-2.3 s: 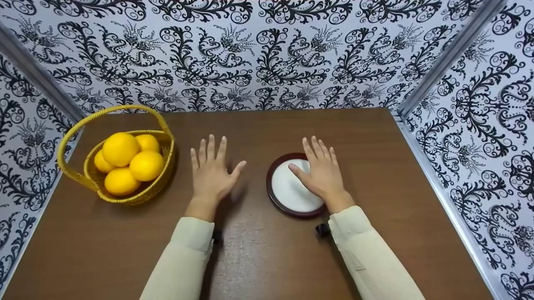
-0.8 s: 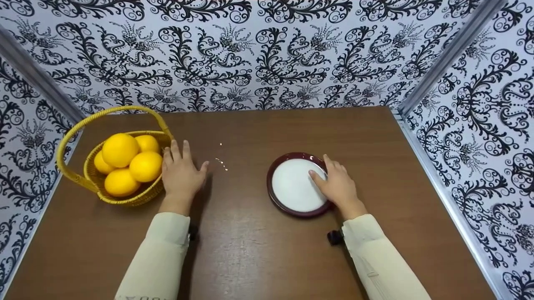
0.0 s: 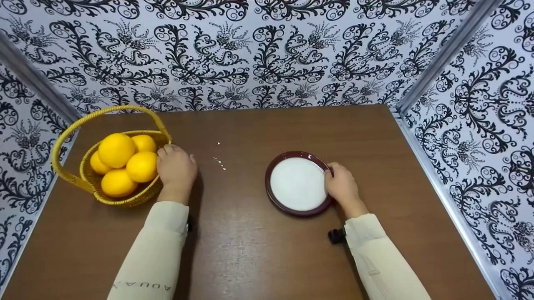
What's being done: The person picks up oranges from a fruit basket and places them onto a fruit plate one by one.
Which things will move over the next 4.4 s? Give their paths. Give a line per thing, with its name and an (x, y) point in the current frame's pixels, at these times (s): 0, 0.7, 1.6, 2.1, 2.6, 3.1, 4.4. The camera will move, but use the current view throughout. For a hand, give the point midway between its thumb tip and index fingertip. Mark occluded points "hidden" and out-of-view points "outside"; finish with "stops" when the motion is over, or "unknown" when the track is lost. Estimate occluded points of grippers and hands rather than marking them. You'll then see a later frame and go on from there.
yellow wicker basket: (124, 167) (124, 169) (128, 171) (134, 170) (147, 171) (157, 172) (185, 173)
orange: (117, 150) (117, 151) (122, 152) (129, 153) (142, 153) (153, 154) (180, 156)
orange: (142, 167) (142, 170) (143, 173) (148, 175) (159, 178) (167, 180) (194, 184)
orange: (118, 183) (118, 184) (119, 185) (123, 184) (134, 184) (143, 184) (168, 185)
left hand: (182, 154) (173, 154) (173, 157) (180, 161) (192, 166) (202, 169) (227, 176)

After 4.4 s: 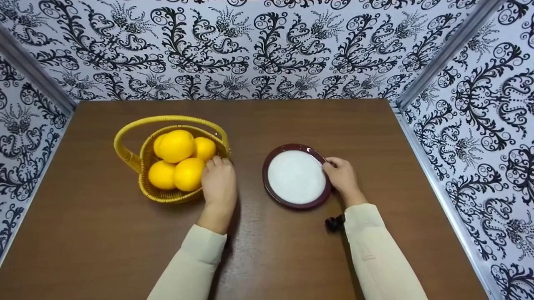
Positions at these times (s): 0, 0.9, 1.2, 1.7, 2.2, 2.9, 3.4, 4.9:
yellow wicker basket: (181, 163) (197, 163) (202, 163) (210, 164) (215, 163) stops
orange: (177, 146) (193, 146) (198, 146) (207, 147) (211, 147) stops
orange: (190, 174) (206, 175) (210, 175) (218, 176) (222, 176) stops
orange: (164, 175) (179, 175) (183, 175) (191, 174) (196, 174) stops
left hand: (224, 167) (239, 169) (244, 170) (253, 172) (257, 172) (258, 171) (260, 170) (223, 140)

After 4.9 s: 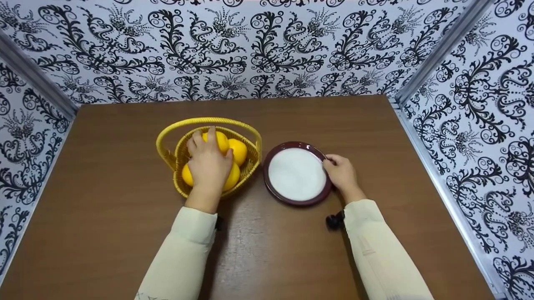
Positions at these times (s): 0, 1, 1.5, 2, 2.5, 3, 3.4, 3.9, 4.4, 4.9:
orange: (213, 145) (214, 143) (223, 144) (236, 149) (253, 158) (265, 170) (272, 177) (279, 180) (284, 181) (286, 183)
left hand: (223, 139) (224, 140) (232, 141) (246, 148) (263, 158) (276, 170) (284, 176) (289, 180) (295, 182) (297, 186)

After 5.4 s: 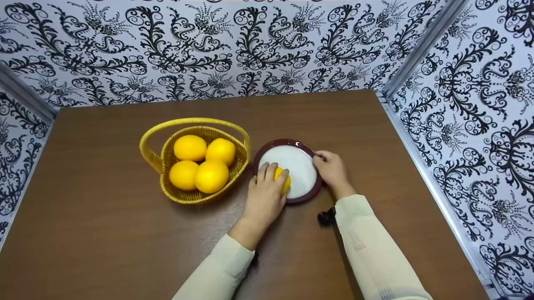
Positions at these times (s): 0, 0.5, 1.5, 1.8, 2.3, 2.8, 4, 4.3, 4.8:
left hand: (288, 183) (288, 184) (274, 174) (264, 168) (242, 163) (228, 165) (222, 171) stops

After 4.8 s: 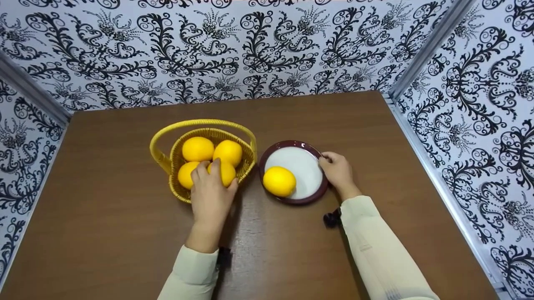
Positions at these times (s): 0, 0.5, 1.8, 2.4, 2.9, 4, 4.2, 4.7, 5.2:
orange: (279, 182) (279, 182) (279, 182) (279, 182) (289, 183) (298, 187) stops
orange: (220, 174) (224, 173) (251, 174) (257, 176) (263, 175) (272, 176) stops
left hand: (229, 172) (232, 170) (259, 172) (267, 174) (272, 175) (281, 176) stops
right hand: (321, 158) (321, 159) (321, 159) (321, 158) (323, 163) (327, 168) stops

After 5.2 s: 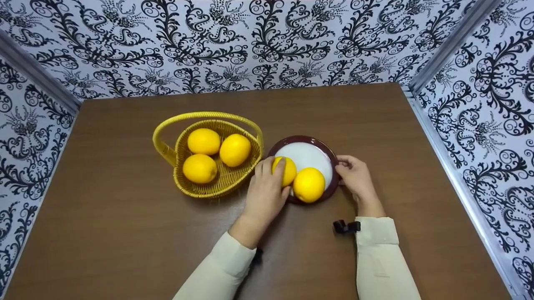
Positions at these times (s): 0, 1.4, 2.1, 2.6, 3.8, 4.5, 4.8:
left hand: (289, 176) (246, 158) (219, 161) (214, 162) (212, 165) stops

